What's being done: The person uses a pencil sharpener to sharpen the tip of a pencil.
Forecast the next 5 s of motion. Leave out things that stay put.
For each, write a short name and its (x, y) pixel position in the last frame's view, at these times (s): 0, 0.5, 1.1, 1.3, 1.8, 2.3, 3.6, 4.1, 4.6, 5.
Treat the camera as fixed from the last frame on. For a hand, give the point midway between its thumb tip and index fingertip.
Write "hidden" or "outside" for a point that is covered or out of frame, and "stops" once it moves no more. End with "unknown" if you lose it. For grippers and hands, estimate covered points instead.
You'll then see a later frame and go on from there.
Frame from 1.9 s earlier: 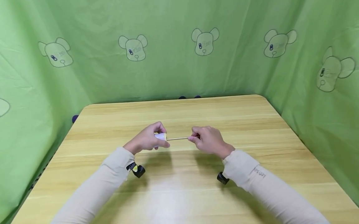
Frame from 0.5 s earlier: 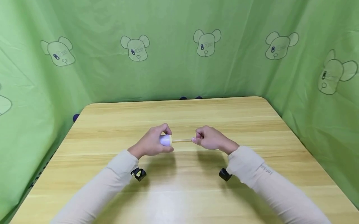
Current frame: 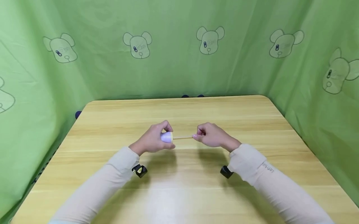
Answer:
lavender pencil sharpener: (167, 138) (167, 138) (166, 137) (165, 136) (163, 135) (163, 137) (165, 137) (166, 134) (163, 132) (159, 132)
yellow pencil: (189, 138) (190, 138) (189, 136) (188, 136) (187, 135) (188, 133) (187, 136) (188, 133) (187, 131) (185, 129)
left hand: (182, 139) (182, 140) (182, 138) (181, 138) (179, 137) (181, 134) (180, 138) (181, 137) (179, 134) (177, 130)
right hand: (205, 138) (205, 138) (205, 137) (205, 137) (203, 135) (205, 132) (206, 136) (202, 131) (202, 130) (201, 127)

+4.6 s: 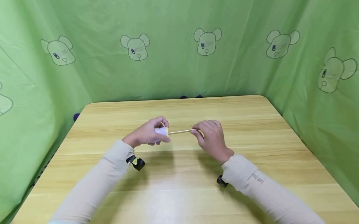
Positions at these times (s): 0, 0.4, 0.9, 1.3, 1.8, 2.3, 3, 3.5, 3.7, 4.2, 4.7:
right hand: (200, 130) (199, 128) (199, 126) (198, 130) (198, 129) (201, 129) (201, 134) (203, 136) (203, 137) (201, 133) (202, 127)

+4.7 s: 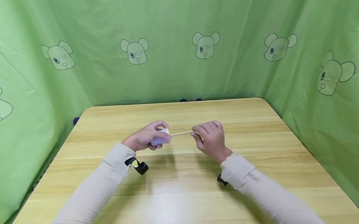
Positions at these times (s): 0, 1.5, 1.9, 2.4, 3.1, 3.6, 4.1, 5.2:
lavender pencil sharpener: (161, 138) (160, 138) (160, 141) (160, 143) (165, 147) (161, 136) (160, 138) (167, 145)
yellow pencil: (186, 133) (185, 133) (185, 136) (184, 140) (187, 144) (183, 134) (185, 134) (187, 142)
left hand: (178, 135) (177, 135) (177, 137) (177, 142) (179, 146) (177, 137) (178, 135) (182, 146)
right hand: (200, 129) (199, 130) (199, 131) (198, 138) (202, 141) (196, 133) (198, 131) (202, 142)

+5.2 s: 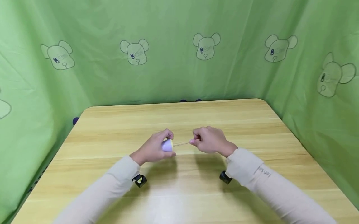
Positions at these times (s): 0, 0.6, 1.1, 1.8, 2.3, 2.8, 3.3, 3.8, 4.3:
lavender pencil sharpener: (167, 146) (162, 137) (159, 139) (161, 140) (166, 143) (161, 136) (160, 141) (165, 142) (165, 139)
yellow pencil: (187, 143) (186, 133) (184, 137) (184, 139) (187, 143) (184, 135) (185, 139) stops
left hand: (183, 147) (179, 136) (177, 137) (177, 140) (180, 144) (177, 137) (177, 138) (181, 144) (179, 141)
right hand: (203, 142) (201, 129) (197, 133) (196, 137) (200, 144) (198, 133) (203, 138) (203, 141) (199, 139)

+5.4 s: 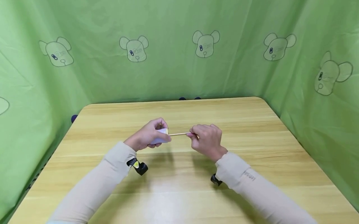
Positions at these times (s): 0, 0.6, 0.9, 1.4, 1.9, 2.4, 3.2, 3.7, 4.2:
yellow pencil: (184, 134) (185, 139) (182, 132) (184, 131) (185, 135) (187, 141) (185, 130) (186, 136) (186, 134)
left hand: (177, 135) (179, 142) (176, 135) (177, 132) (178, 135) (181, 142) (176, 129) (179, 138) (180, 137)
right hand: (198, 132) (200, 139) (196, 133) (198, 129) (200, 134) (201, 140) (201, 127) (199, 135) (200, 135)

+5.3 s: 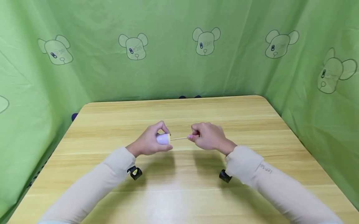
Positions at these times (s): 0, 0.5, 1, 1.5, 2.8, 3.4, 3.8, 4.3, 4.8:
lavender pencil sharpener: (163, 139) (159, 129) (156, 131) (164, 136) (159, 129) (158, 135) (158, 137) (163, 142) (159, 131)
yellow pencil: (185, 138) (182, 127) (181, 128) (185, 135) (183, 126) (184, 133) (183, 136) (185, 141) (182, 129)
left hand: (179, 142) (175, 130) (172, 127) (179, 138) (176, 128) (176, 131) (175, 134) (177, 141) (174, 130)
right hand: (201, 138) (198, 125) (197, 125) (199, 135) (201, 122) (202, 131) (200, 135) (202, 139) (197, 126)

